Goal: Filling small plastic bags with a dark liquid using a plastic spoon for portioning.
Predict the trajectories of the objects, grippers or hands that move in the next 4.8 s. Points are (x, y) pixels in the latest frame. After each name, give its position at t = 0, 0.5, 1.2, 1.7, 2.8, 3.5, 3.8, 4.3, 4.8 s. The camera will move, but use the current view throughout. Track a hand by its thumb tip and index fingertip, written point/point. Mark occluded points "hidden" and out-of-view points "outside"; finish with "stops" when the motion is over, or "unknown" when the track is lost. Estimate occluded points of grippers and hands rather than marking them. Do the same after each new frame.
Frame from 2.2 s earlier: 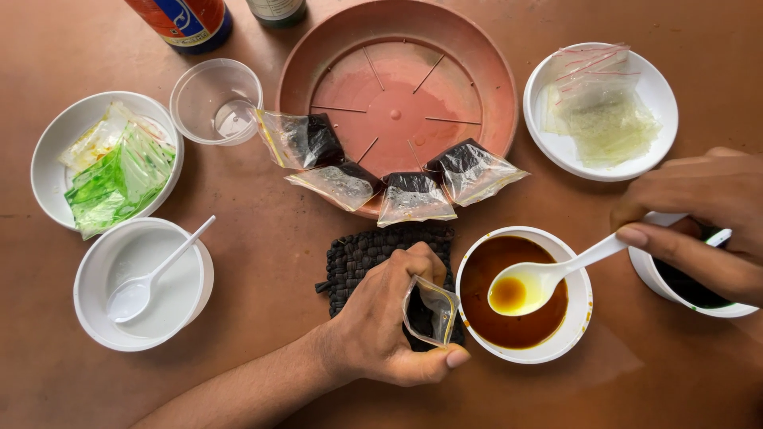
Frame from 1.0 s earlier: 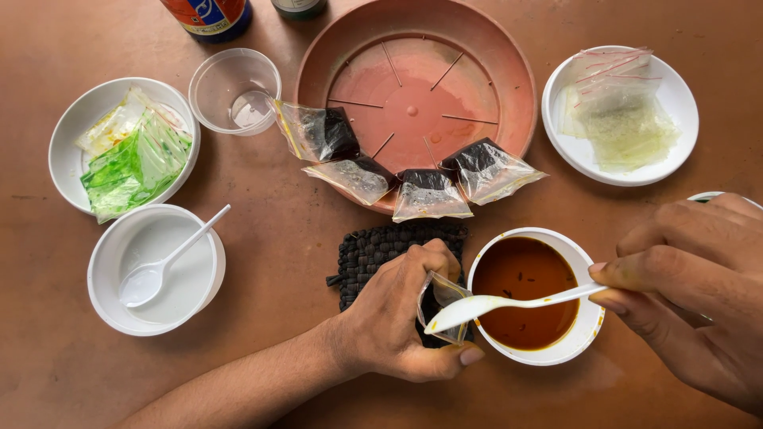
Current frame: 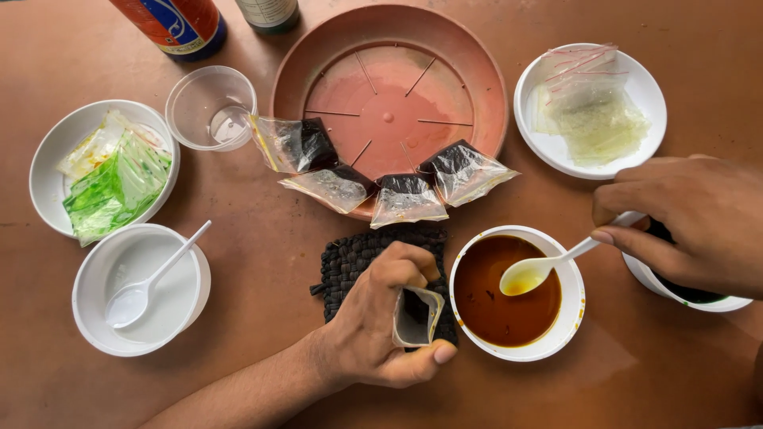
white plastic spoon stained yellow: (558, 260) (545, 247) (513, 264) (525, 290) (499, 290) (503, 293) (560, 258) (527, 282) (583, 279)
small clear zip bag with dark liquid: (416, 316) (432, 305) stops
left hand: (450, 347)/(423, 286) (465, 341)/(437, 279) (464, 343)/(432, 279) (463, 344)/(430, 280) (465, 340)/(429, 281) (464, 338)/(428, 283) (462, 339)/(428, 281) (464, 339)/(431, 276) (463, 340)/(432, 276)
right hand: (599, 230)/(624, 238) (598, 221)/(626, 232) (553, 253)/(584, 253) (558, 271)/(597, 277) (577, 279)/(583, 273) (586, 281)/(590, 259) (614, 235)/(633, 243) (555, 260)/(592, 264) (617, 238)/(646, 251)

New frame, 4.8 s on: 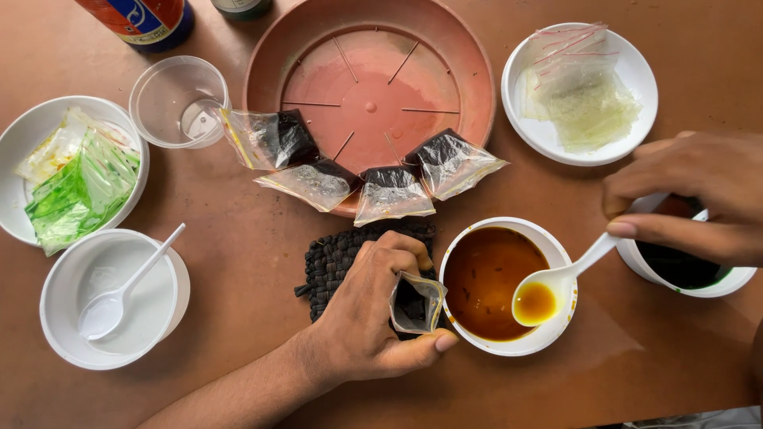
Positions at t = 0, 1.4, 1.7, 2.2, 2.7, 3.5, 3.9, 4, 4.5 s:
white plastic spoon stained yellow: (575, 269) (546, 267) (503, 268) (486, 272) (479, 283) (480, 289) (552, 243) (544, 238) (528, 240)
small clear zip bag with dark liquid: (416, 303) (420, 302) (411, 307) (410, 317) (410, 310) (412, 302) stops
right hand: (609, 227)/(638, 238) (604, 221)/(619, 246) (570, 239)/(575, 252) (553, 254)/(566, 257) (553, 264)/(561, 266) (558, 274)/(557, 259) (601, 210)/(619, 223) (594, 207)/(610, 219) (584, 206)/(583, 217)

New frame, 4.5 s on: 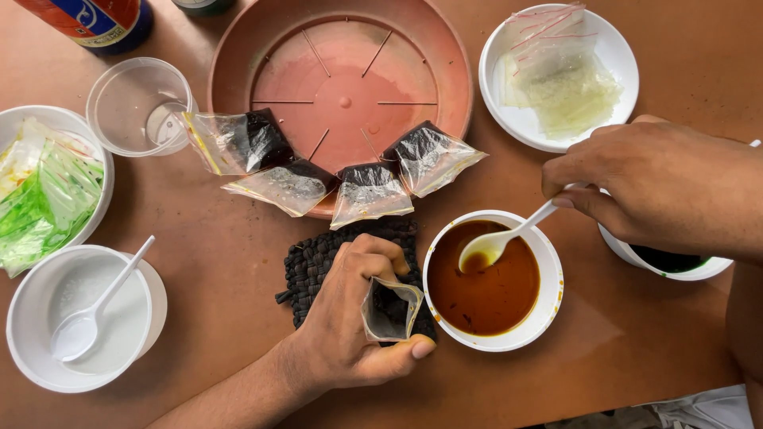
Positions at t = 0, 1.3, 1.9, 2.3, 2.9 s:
white plastic spoon stained yellow: (513, 234) (536, 276) (538, 270) (498, 273) (501, 276)
right hand: (567, 196)/(567, 207) (565, 234)/(594, 239) (597, 223)/(574, 231) (592, 238)/(546, 226) (610, 259)/(571, 232)

